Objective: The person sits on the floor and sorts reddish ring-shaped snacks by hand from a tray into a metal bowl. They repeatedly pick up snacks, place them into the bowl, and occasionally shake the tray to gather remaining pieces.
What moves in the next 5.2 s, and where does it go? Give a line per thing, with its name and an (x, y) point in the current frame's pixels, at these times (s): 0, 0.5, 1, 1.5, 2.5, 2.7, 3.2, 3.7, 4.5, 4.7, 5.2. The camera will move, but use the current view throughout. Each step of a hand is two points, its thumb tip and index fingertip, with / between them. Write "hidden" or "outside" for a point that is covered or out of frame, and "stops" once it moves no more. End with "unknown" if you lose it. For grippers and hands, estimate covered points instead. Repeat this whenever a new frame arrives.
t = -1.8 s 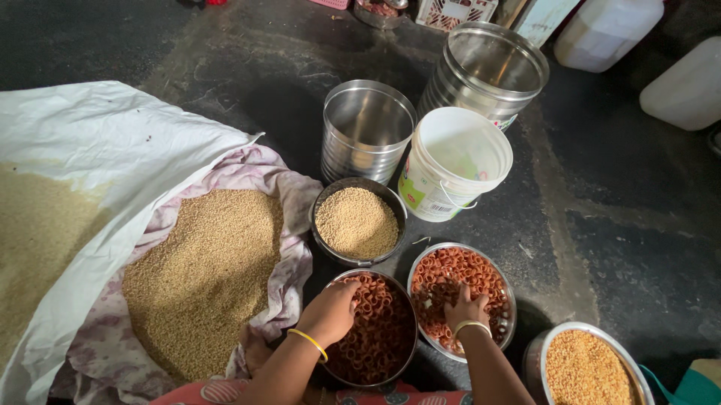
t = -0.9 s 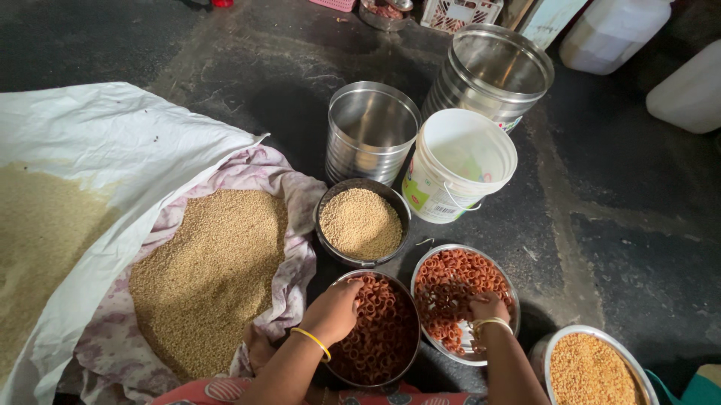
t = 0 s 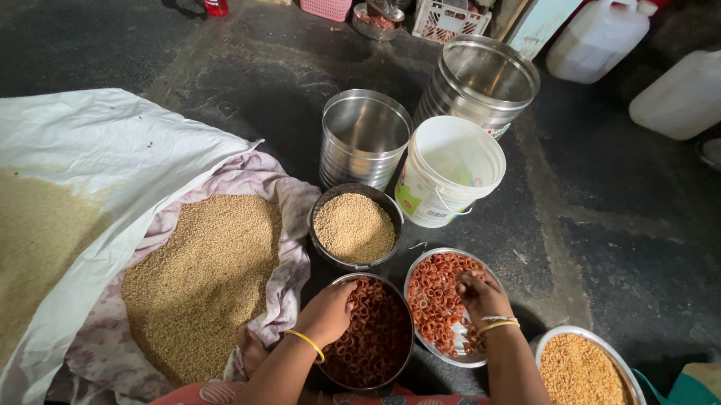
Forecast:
handful of red ring snacks: (469, 289) (393, 316) (362, 324) (369, 306) (361, 314) hidden hidden hidden hidden hidden hidden
left hand: (351, 301)/(356, 283) (341, 298)/(343, 287) (334, 300)/(338, 280) (331, 295)/(337, 278) (331, 292)/(338, 278) (332, 291)/(338, 279) (335, 292)/(338, 279) (338, 294)/(338, 281) (341, 296)/(341, 281) (343, 296)/(344, 282) (346, 295)/(347, 280)
right hand: (470, 275)/(470, 274) (382, 321)/(383, 315) (361, 338)/(349, 325) (363, 313)/(356, 297) (363, 317)/(353, 301) (376, 304)/(368, 288) (406, 290)/(398, 274) (406, 285)/(398, 268) (463, 325)/(470, 321) (489, 305)/(490, 303) (466, 276)/(483, 263)

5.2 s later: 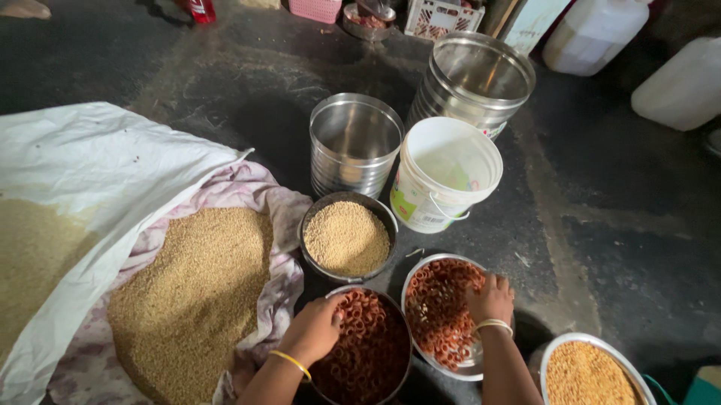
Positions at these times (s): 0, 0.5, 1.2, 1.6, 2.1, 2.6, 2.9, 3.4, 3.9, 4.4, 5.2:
handful of red ring snacks: hidden hidden hidden (458, 305) (471, 316) (440, 329) (385, 360) (388, 328) (394, 330) hidden hidden
left hand: (339, 315)/(341, 298) (350, 311)/(351, 294) (348, 321)/(350, 299) (347, 323)/(347, 301) (346, 327)/(348, 303) (344, 332)/(342, 310) (341, 334)/(341, 312) (336, 323)/(338, 307) stops
right hand: (467, 287)/(485, 272) (433, 302)/(462, 276) (433, 311)/(451, 289) (447, 313)/(452, 296) (475, 300)/(474, 297) (434, 308)/(433, 308) (371, 355)/(370, 344) (382, 329)/(380, 318) (402, 318)/(391, 303) (402, 326)/(393, 299) (457, 307)/(442, 288)

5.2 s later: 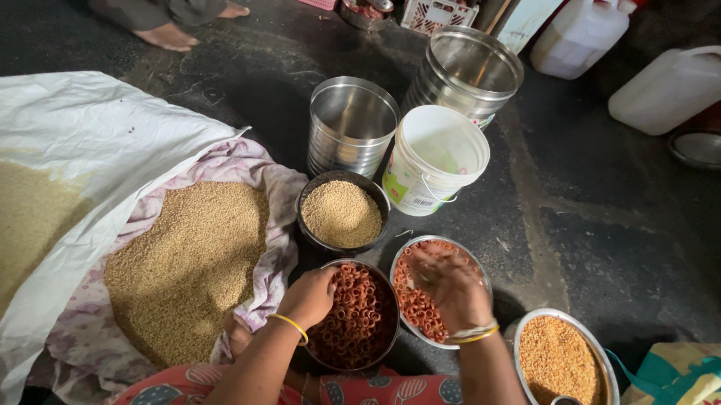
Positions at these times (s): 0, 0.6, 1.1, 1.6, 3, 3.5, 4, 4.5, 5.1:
handful of red ring snacks: hidden hidden hidden (442, 292) (380, 302) (363, 301) (353, 301) hidden hidden
left hand: (333, 283)/(335, 272) (333, 286)/(336, 268) (334, 285)/(333, 257) (333, 288)/(334, 264) (333, 286)/(334, 269) stops
right hand: (442, 265)/(429, 250) (417, 304)/(460, 287) (416, 300)/(441, 273) (437, 291)/(435, 290) (373, 303)/(367, 298) (359, 310)/(354, 301) (340, 314)/(344, 299) (420, 266)/(425, 256) (429, 302)/(454, 290)

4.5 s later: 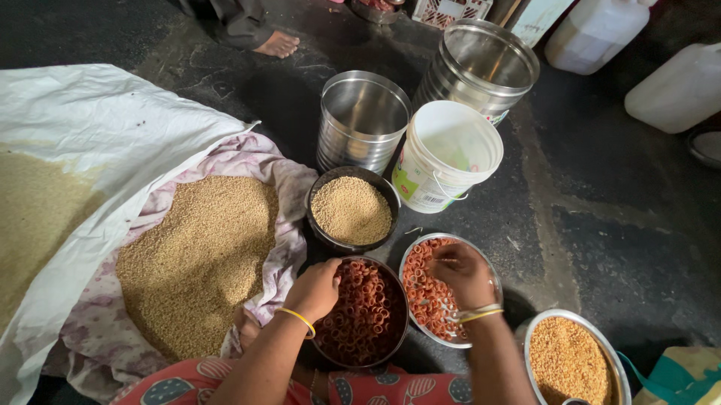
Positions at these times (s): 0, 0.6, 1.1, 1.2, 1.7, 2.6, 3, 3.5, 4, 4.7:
handful of red ring snacks: hidden hidden hidden hidden hidden (434, 262) (461, 273) (456, 273) (391, 298) (393, 281)
right hand: (429, 263)/(434, 253) (437, 298)/(462, 287) (427, 312)/(457, 280) (435, 303)/(459, 279) (403, 268)/(418, 241) (420, 266)/(424, 255) (460, 262)/(458, 261) (459, 250)/(456, 255) (380, 292)/(379, 289) (390, 275)/(388, 269)

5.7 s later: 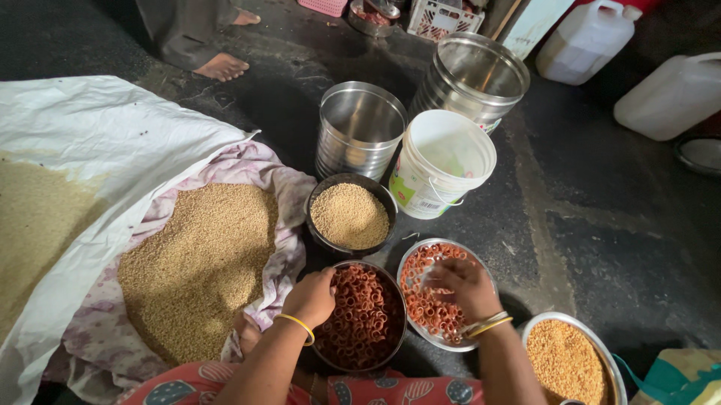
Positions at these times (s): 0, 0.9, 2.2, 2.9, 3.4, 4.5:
handful of red ring snacks: hidden hidden hidden (444, 279) (464, 295) (361, 316)
left hand: (333, 288)/(332, 273) (336, 284)/(336, 271) (343, 287)/(343, 271) (344, 288)/(345, 274) (343, 291)/(348, 274) (329, 286)/(336, 274)
right hand: (439, 270)/(434, 268) (429, 324)/(459, 284) (422, 283)/(438, 264) (434, 283)/(443, 274) (458, 285)/(461, 287) (349, 320)/(349, 315)

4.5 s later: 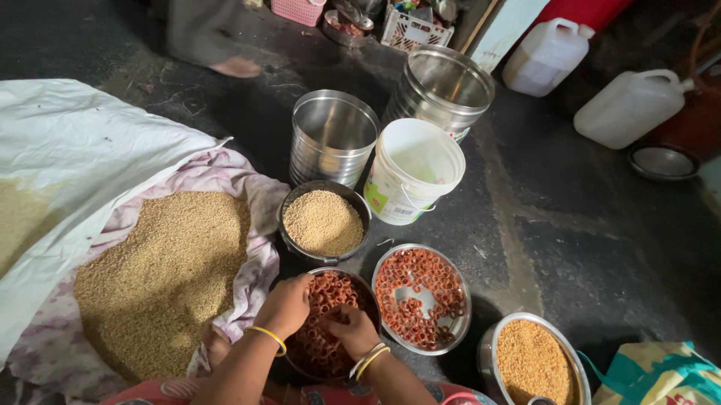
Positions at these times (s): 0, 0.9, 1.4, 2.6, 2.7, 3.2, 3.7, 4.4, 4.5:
round steel tray: (421, 299) (421, 299) (421, 299) (421, 299) (421, 299) (421, 299) (415, 297) (421, 285) (424, 280)
handful of red ring snacks: (336, 321) (342, 315) (346, 310) hidden hidden hidden hidden hidden hidden
left hand: (303, 291)/(311, 279) (309, 291)/(314, 277) (312, 292)/(318, 277) (314, 295)/(315, 282) (314, 296)/(315, 282) (314, 297)/(313, 286) (310, 297)/(313, 282) (315, 301)/(321, 281) (317, 299)/(322, 280)
right hand: (323, 325)/(323, 320) (334, 331)/(329, 305) (339, 326)/(336, 299) (373, 288)/(368, 274) (371, 292)/(365, 274) (374, 289)/(366, 272) (451, 316)/(455, 311) (448, 324)/(448, 324) (448, 321)/(448, 321)

